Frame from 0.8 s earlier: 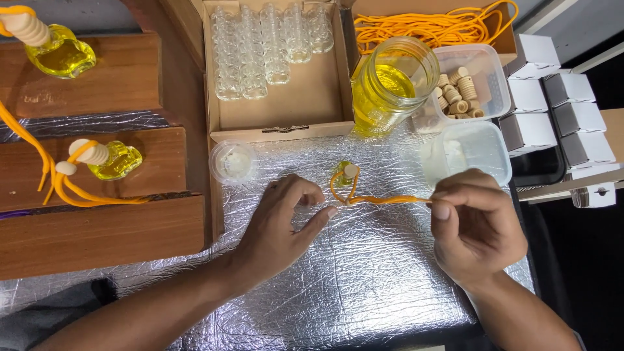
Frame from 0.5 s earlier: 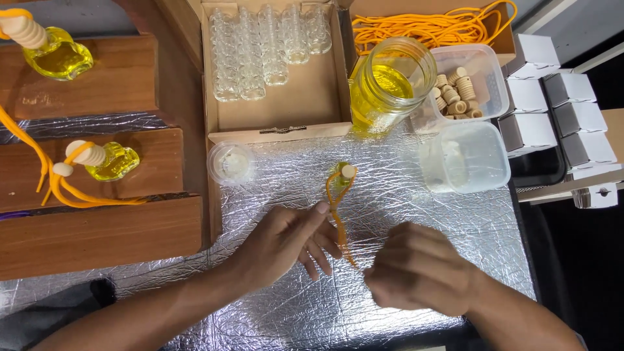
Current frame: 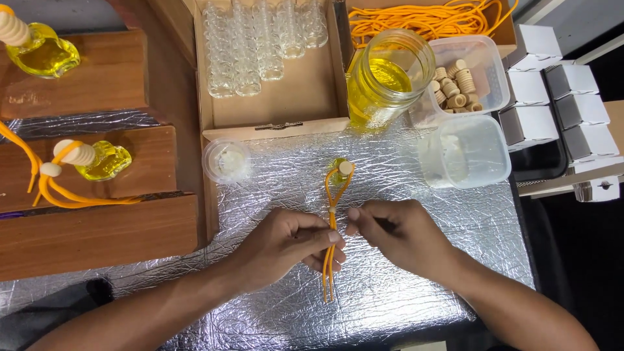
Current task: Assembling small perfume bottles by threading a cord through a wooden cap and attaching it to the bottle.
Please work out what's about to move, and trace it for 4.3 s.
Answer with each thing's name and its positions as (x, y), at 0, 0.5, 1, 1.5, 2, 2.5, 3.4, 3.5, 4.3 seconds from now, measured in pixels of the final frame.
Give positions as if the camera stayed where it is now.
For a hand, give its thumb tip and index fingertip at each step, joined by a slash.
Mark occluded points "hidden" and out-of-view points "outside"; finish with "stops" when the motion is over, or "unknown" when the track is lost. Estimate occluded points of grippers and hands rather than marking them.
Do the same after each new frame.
small yellow perfume bottle with wooden cap: (341, 172) (341, 172) (341, 172) (341, 172) (342, 173) (343, 172) (328, 197) stops
orange cord with wooden bead: (332, 234) (338, 233) (338, 233) (342, 236) (343, 242) (344, 241) (342, 264) (345, 263) (339, 262)
left hand: (336, 240)/(346, 245) (340, 242)/(349, 248) (342, 244)/(348, 255) (343, 256)/(347, 269) (342, 273)/(334, 291) (323, 231)/(328, 240) (322, 211)/(335, 186) (322, 211)/(335, 186) (315, 207)/(317, 177)
right hand: (352, 216)/(349, 237) (344, 207)/(338, 217) (346, 209)/(339, 219) (350, 192)/(336, 195) (347, 189)/(338, 192) (351, 189)/(339, 198) (343, 219)/(338, 231) (346, 221)/(342, 230) (355, 204)/(350, 206)

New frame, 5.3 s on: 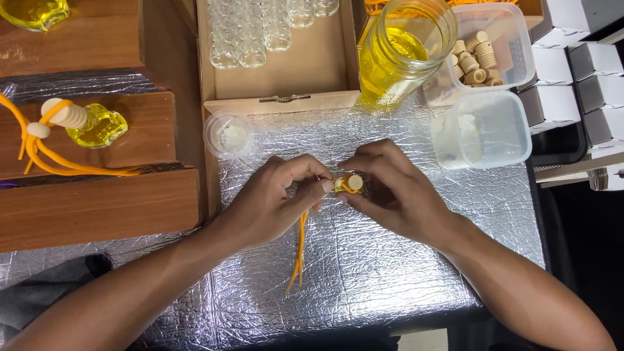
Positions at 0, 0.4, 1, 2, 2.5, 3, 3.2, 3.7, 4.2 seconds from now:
small yellow perfume bottle with wooden cap: (350, 184) (352, 189) (350, 189) (351, 145) (346, 144) (345, 142) (345, 138) (338, 115) (339, 116)
orange cord with wooden bead: (303, 226) (298, 229) (290, 238) (307, 161) (281, 148) (277, 146) (279, 144) (277, 133) (276, 134)
left hand: (327, 187)/(331, 193) (334, 190)/(332, 204) (331, 195)/(322, 210) (297, 170)/(303, 143) (329, 200)/(336, 165) (332, 202)/(341, 168) (333, 198)/(341, 180) (328, 181)/(332, 166) (329, 185)/(333, 163)
right hand: (344, 192)/(340, 167) (338, 195)/(335, 185) (336, 197)/(332, 186) (346, 157)/(354, 138) (353, 158)/(365, 150) (353, 156)/(360, 145) (354, 152)/(361, 145) (361, 144)/(349, 122) (365, 147)/(359, 130)

